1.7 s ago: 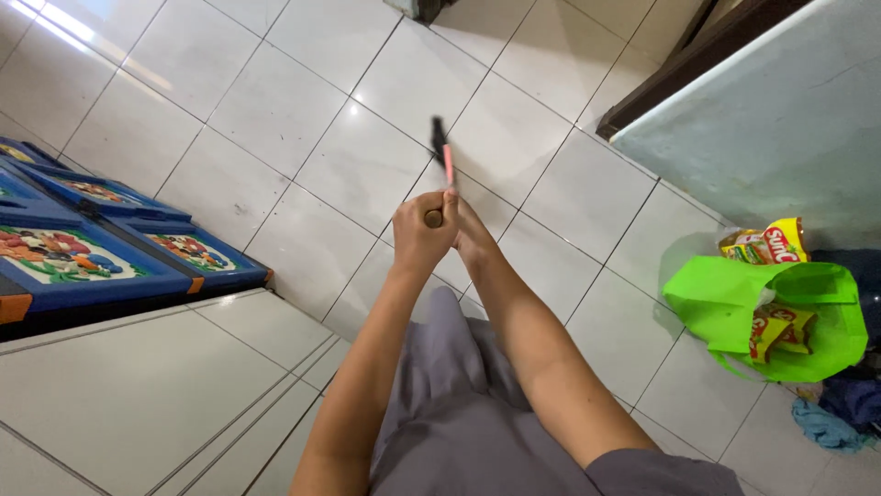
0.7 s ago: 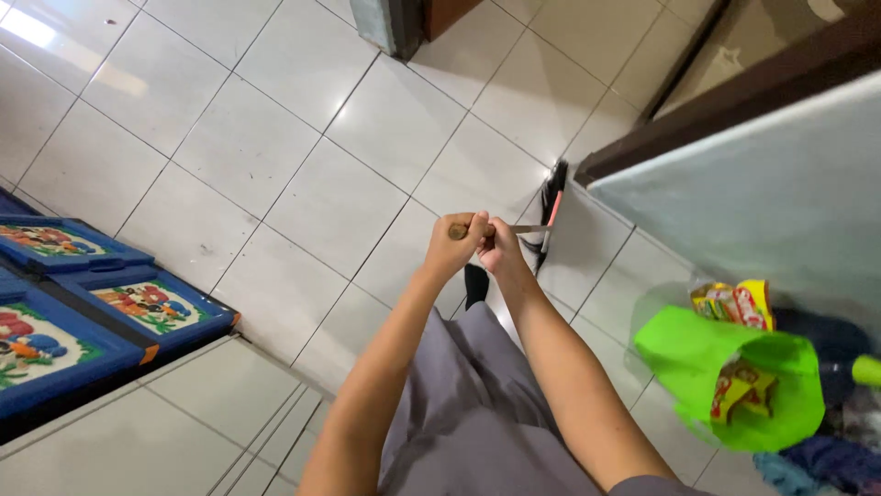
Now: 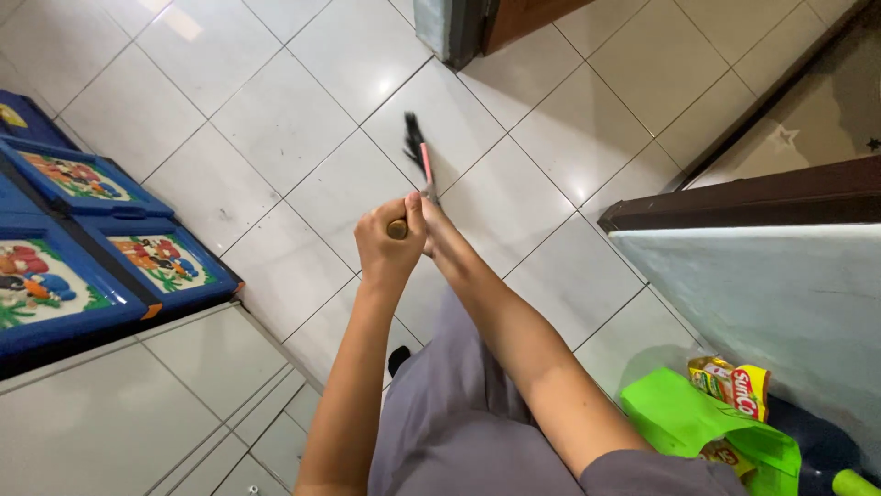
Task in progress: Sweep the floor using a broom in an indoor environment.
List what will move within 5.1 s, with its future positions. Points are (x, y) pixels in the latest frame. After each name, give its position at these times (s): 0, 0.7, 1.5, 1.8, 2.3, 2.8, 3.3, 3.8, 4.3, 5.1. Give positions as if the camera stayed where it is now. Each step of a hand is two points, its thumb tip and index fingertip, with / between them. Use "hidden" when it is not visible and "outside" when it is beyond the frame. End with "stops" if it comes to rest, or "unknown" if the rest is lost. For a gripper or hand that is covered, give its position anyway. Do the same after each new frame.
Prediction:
broom with wooden handle and pink and black head: (428, 182) (555, 250) (502, 162) (597, 176) (533, 92) (575, 43) (605, 83) (478, 48) outside (372, 34)
left hand: (417, 194)/(413, 221) (514, 251)/(514, 260) (556, 181)/(531, 210) (575, 164)/(561, 183) (532, 81)/(515, 114) (594, 24)/(569, 49) (575, 35)/(576, 60) (435, 16)/(450, 35) outside (312, 9)/(338, 48)
right hand: (402, 195)/(405, 207) (513, 233)/(513, 239) (508, 179)/(496, 194) (552, 167)/(547, 172) (515, 100)/(503, 125) (552, 73)/(537, 90) (551, 93)/(548, 94) (435, 91)/(443, 93) (370, 35)/(372, 54) (340, 75)/(342, 83)

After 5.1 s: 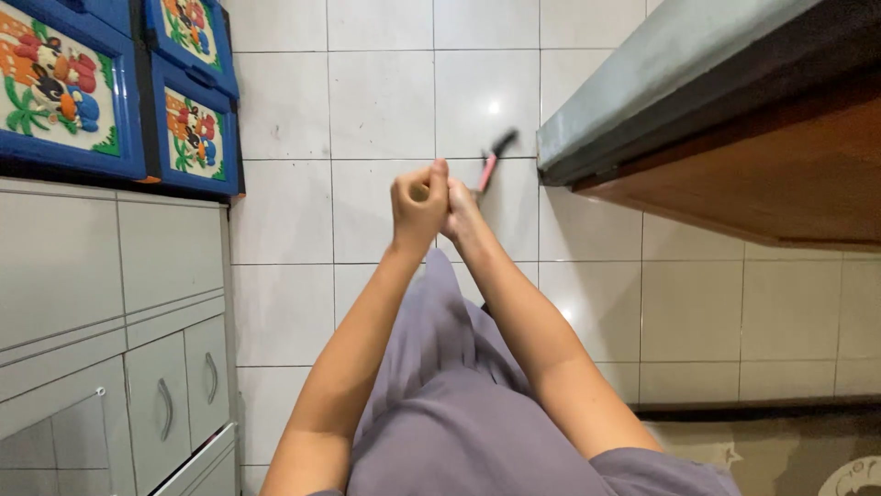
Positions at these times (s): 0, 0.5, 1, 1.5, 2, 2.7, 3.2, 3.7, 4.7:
broom with wooden handle and pink and black head: (482, 185) (481, 217) (459, 222) (427, 129) (491, 123) (531, 353) (541, 319) (489, 167) (475, 195)
left hand: (444, 161)/(440, 198) (438, 151)/(419, 190) (406, 173)/(395, 212) (464, 152)/(456, 174) (536, 142)/(530, 168) (613, 276)/(591, 294) (564, 190)/(555, 226) (582, 142)/(570, 155) (559, 160)/(551, 171)
right hand: (439, 170)/(434, 180) (444, 175)/(435, 180) (410, 195)/(409, 201) (450, 139)/(450, 163) (469, 150)/(483, 166) (514, 285)/(516, 312) (502, 219)/(498, 236) (481, 156)/(483, 167) (469, 175)/(473, 188)

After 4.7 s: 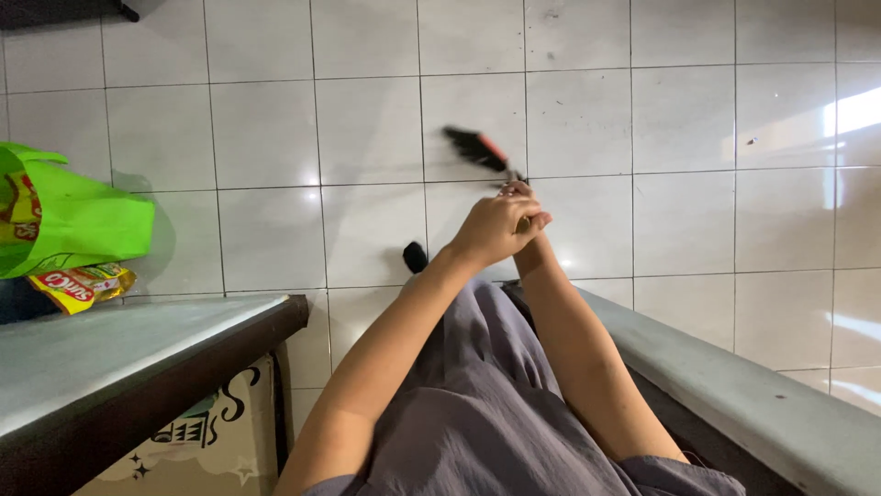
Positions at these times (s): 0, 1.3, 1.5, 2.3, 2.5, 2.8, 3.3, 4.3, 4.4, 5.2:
broom with wooden handle and pink and black head: (508, 169) (439, 128) (465, 99) (485, 51) (455, 124) (478, 119) (531, 55) (519, 45) (517, 28) (384, 34)
left hand: (553, 217)/(539, 220) (555, 80)/(528, 101) (578, 83)/(555, 98) (614, 37)/(586, 65) (612, 65)/(565, 89) (610, 103)/(567, 114) (597, 78)/(568, 96) (565, 71)/(546, 88) (555, 46)/(537, 65) outside/(453, 1)
right hand: (521, 180)/(509, 185) (506, 125)/(492, 126) (521, 121)/(506, 122) (576, 81)/(542, 88) (512, 121)/(500, 121) (522, 122)/(510, 117) (545, 88)/(532, 90) (522, 78)/(516, 86) (515, 64)/(510, 72) (459, 39)/(438, 45)

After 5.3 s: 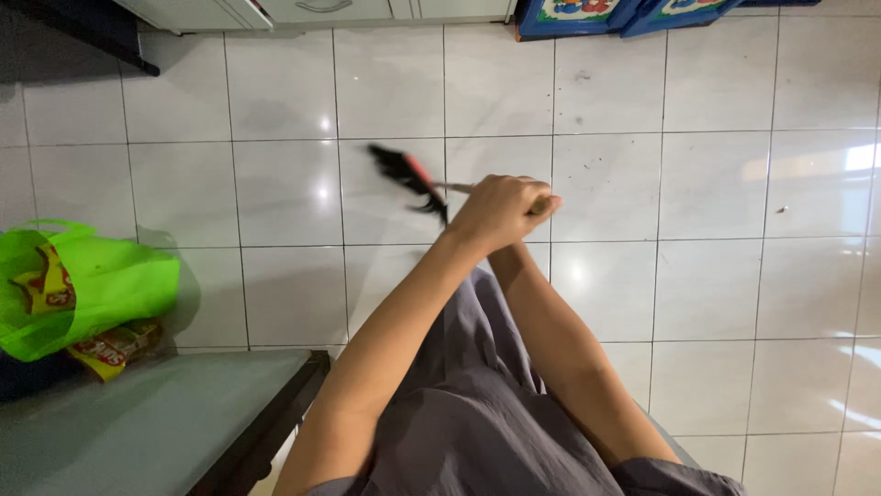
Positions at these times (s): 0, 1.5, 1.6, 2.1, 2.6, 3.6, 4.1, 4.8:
broom with wooden handle and pink and black head: (454, 187) (479, 113) (518, 93) (456, 83) (456, 115) outside outside outside
left hand: (558, 199)/(534, 211) (553, 147)/(534, 158) (552, 143)/(532, 155) (590, 43)/(557, 82) (570, 56)/(551, 79) outside outside (629, 26)/(595, 24)
right hand: (514, 188)/(492, 192) (516, 128)/(502, 132) (525, 114)/(516, 120) (525, 82)/(500, 84) (530, 98)/(513, 112) (450, 30)/(430, 44) (399, 22)/(389, 40) (555, 22)/(535, 30)

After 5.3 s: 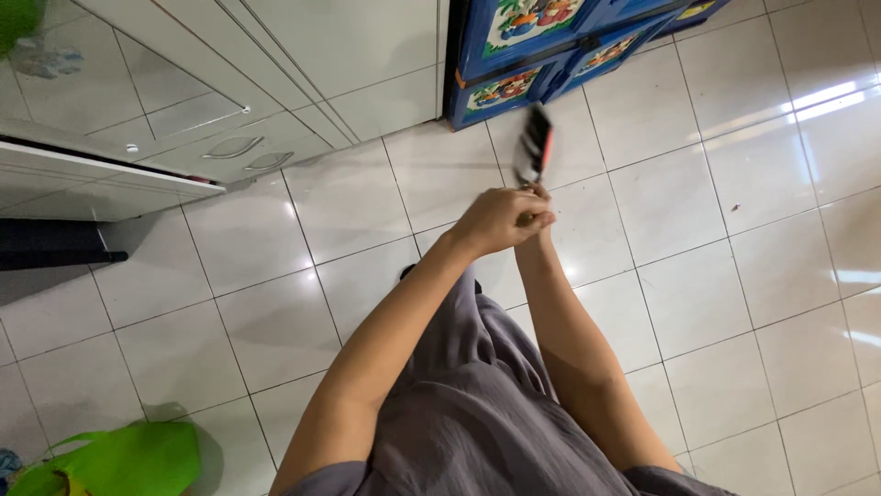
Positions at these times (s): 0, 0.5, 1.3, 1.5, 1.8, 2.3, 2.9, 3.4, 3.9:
broom with wooden handle and pink and black head: (537, 176) (463, 219) (567, 170) (570, 165) (498, 215) (511, 207) (567, 167) (490, 236) (526, 211)
left hand: (557, 223)/(537, 222) (608, 198)/(566, 220) (594, 233)/(579, 231) (634, 211)/(603, 217) (648, 194)/(608, 209) (635, 220)/(601, 223) (607, 222)/(585, 224) (656, 193)/(621, 208) (665, 221)/(635, 223)
right hand: (540, 183)/(528, 187) (531, 188)/(513, 185) (554, 184)/(548, 191) (584, 187)/(558, 195) (560, 187)/(540, 186) (547, 204)/(533, 200) (556, 186)/(539, 184) (562, 190)/(548, 187) (576, 208)/(562, 206)

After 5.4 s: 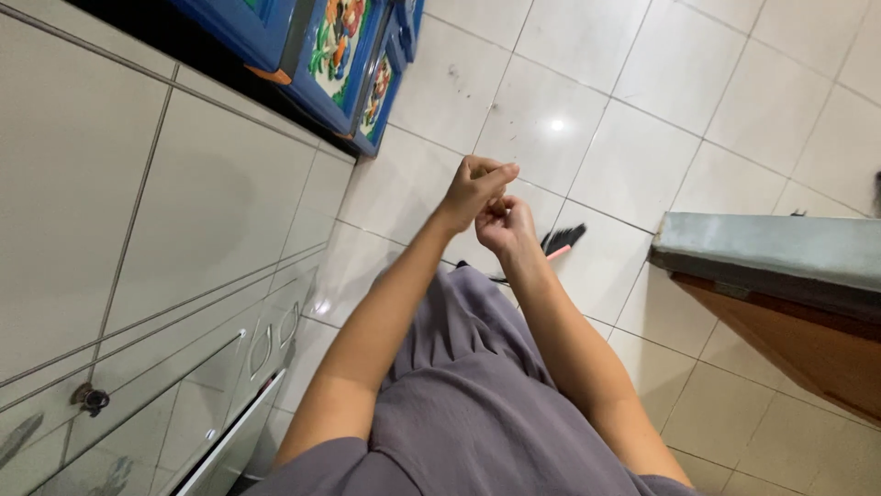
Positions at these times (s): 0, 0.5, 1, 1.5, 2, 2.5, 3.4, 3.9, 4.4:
broom with wooden handle and pink and black head: (549, 254) (482, 135) (535, 231) (505, 192) (578, 215) (611, 261) (696, 298) (723, 188) (713, 195)
left hand: (513, 169)/(495, 191) (479, 139)/(466, 174) (507, 154)/(475, 185) (479, 164)/(473, 197) (581, 192)/(549, 225) (609, 223)/(597, 246) (713, 237)/(688, 264) (770, 190)/(733, 219) (720, 161)/(708, 188)
right hand: (498, 195)/(498, 197) (465, 147)/(458, 166) (502, 180)/(501, 186) (464, 177)/(459, 182) (544, 184)/(533, 190) (560, 228)/(557, 227) (633, 251)/(633, 252) (659, 183)/(656, 197) (647, 182)/(649, 187)

